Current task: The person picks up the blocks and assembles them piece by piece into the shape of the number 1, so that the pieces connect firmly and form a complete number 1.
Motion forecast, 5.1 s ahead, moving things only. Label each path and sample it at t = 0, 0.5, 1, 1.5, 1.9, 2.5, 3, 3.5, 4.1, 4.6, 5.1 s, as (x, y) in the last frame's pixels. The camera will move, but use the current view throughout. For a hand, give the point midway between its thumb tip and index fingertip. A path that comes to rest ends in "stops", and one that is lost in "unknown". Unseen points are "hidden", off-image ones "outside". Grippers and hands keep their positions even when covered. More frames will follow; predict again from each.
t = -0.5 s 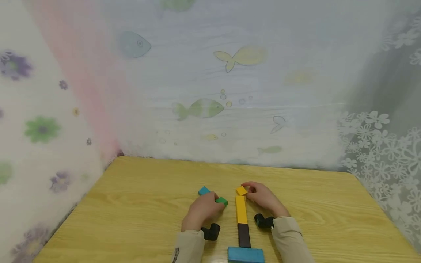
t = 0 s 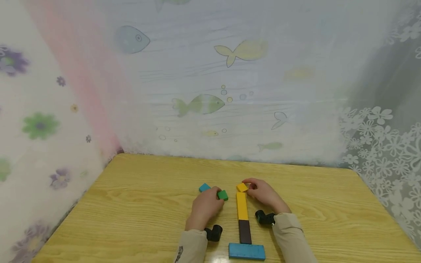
small green square block: (222, 195) (225, 193) (227, 189) (230, 188) (231, 188) stops
left hand: (220, 195) (221, 192) (223, 188) (225, 187) (228, 188) stops

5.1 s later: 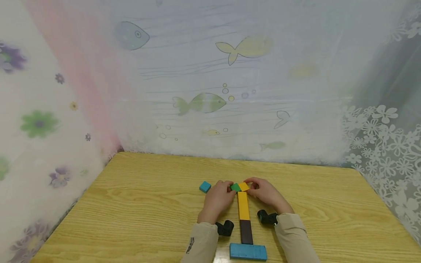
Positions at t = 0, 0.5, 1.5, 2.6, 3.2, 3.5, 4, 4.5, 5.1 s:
small blue square block: (205, 186) (205, 186) hidden (206, 185) (210, 187) (210, 188) (210, 187) (212, 189) (215, 191)
left hand: (232, 187) (232, 186) (220, 180) (205, 183) (208, 187) (209, 188) (209, 187) (210, 188) (214, 191)

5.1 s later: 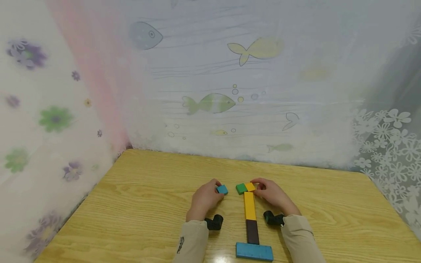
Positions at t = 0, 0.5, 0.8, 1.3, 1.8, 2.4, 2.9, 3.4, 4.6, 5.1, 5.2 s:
small blue square block: (222, 190) (225, 192) (228, 192) (232, 193) stops
left hand: (221, 190) (223, 192) (226, 192) (229, 193) (229, 193) stops

